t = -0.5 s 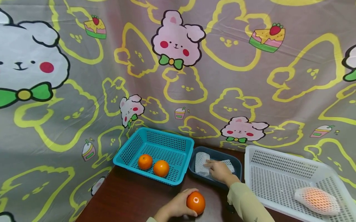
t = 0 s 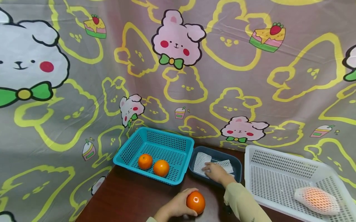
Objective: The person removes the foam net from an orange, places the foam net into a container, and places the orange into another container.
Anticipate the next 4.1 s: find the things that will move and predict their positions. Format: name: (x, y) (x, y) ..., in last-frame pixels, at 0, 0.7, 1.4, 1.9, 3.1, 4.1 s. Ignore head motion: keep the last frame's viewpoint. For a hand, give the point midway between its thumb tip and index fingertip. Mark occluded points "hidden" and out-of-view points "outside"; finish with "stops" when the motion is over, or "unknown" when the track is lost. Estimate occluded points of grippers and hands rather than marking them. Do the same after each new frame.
bare orange: (195, 203) (195, 203) (187, 201) (179, 201) (154, 169) (139, 156)
left hand: (198, 202) (198, 203) (189, 200) (182, 199) (155, 166) (138, 153)
right hand: (204, 173) (207, 171) (209, 169) (208, 168) (190, 165) (187, 166)

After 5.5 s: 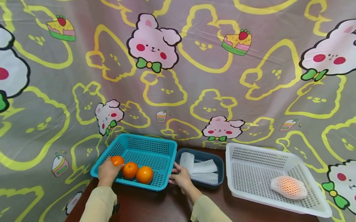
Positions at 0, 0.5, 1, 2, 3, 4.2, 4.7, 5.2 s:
left hand: (116, 162) (119, 168) (117, 165) (124, 153) (139, 154) (161, 163) (171, 163) (183, 164)
right hand: (171, 169) (171, 169) (171, 169) (171, 169) (178, 167) (208, 173) (222, 167) (243, 164)

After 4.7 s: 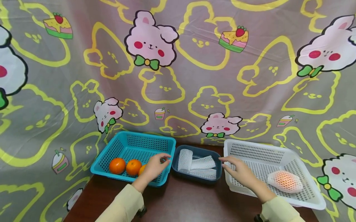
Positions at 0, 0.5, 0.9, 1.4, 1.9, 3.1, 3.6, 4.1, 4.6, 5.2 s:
orange wrapped in white foam net: (286, 181) (286, 181) (286, 181) (286, 181) (286, 181) (283, 178) (280, 178) (279, 177) (278, 177) (271, 167)
left hand: (170, 160) (182, 160) (196, 163) (208, 168) (219, 171) (227, 174) stops
right hand: (220, 163) (240, 159) (252, 162) (260, 164) (266, 170) (280, 175) (280, 180) unknown

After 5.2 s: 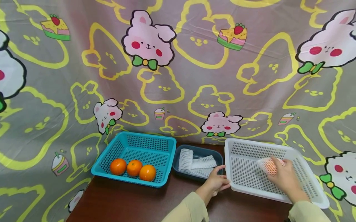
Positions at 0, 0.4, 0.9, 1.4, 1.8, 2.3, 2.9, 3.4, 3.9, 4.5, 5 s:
orange wrapped in white foam net: (272, 166) (269, 166) (263, 164) (252, 165) (244, 165) (235, 165) (219, 176) (209, 187) (205, 194) (202, 197) (199, 197)
left hand: (229, 174) (228, 174) (229, 175) (228, 176) (226, 173) (221, 170) (208, 174) (198, 183) (195, 188) (193, 191) (192, 191)
right hand: (271, 167) (268, 165) (260, 164) (249, 164) (240, 165) (233, 165) (217, 176) (207, 188) (203, 195) (205, 198) (204, 198)

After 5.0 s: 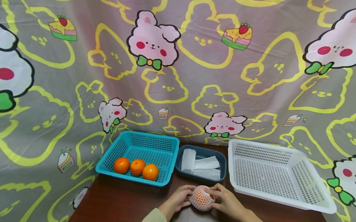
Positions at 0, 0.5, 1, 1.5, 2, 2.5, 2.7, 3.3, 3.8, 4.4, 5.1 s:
orange wrapped in white foam net: (202, 198) (200, 197) (201, 197) (200, 196) (200, 197) (199, 198) (199, 198) (199, 202) (198, 203) (199, 202) (199, 205)
left hand: (195, 191) (194, 192) (195, 192) (202, 194) (201, 193) (202, 192) (200, 192) (200, 191) (202, 196) stops

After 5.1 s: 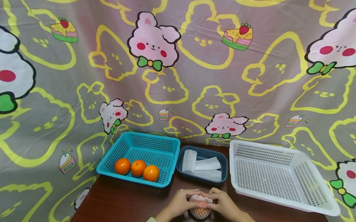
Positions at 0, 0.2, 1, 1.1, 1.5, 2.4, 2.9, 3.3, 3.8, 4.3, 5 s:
orange wrapped in white foam net: (200, 207) (201, 206) (202, 202) (203, 201) (203, 202) (203, 198) (201, 203) stops
left hand: (202, 200) (201, 200) (202, 197) (202, 197) (202, 199) (196, 195) (204, 199) (202, 199) (202, 195) (197, 196) (199, 198)

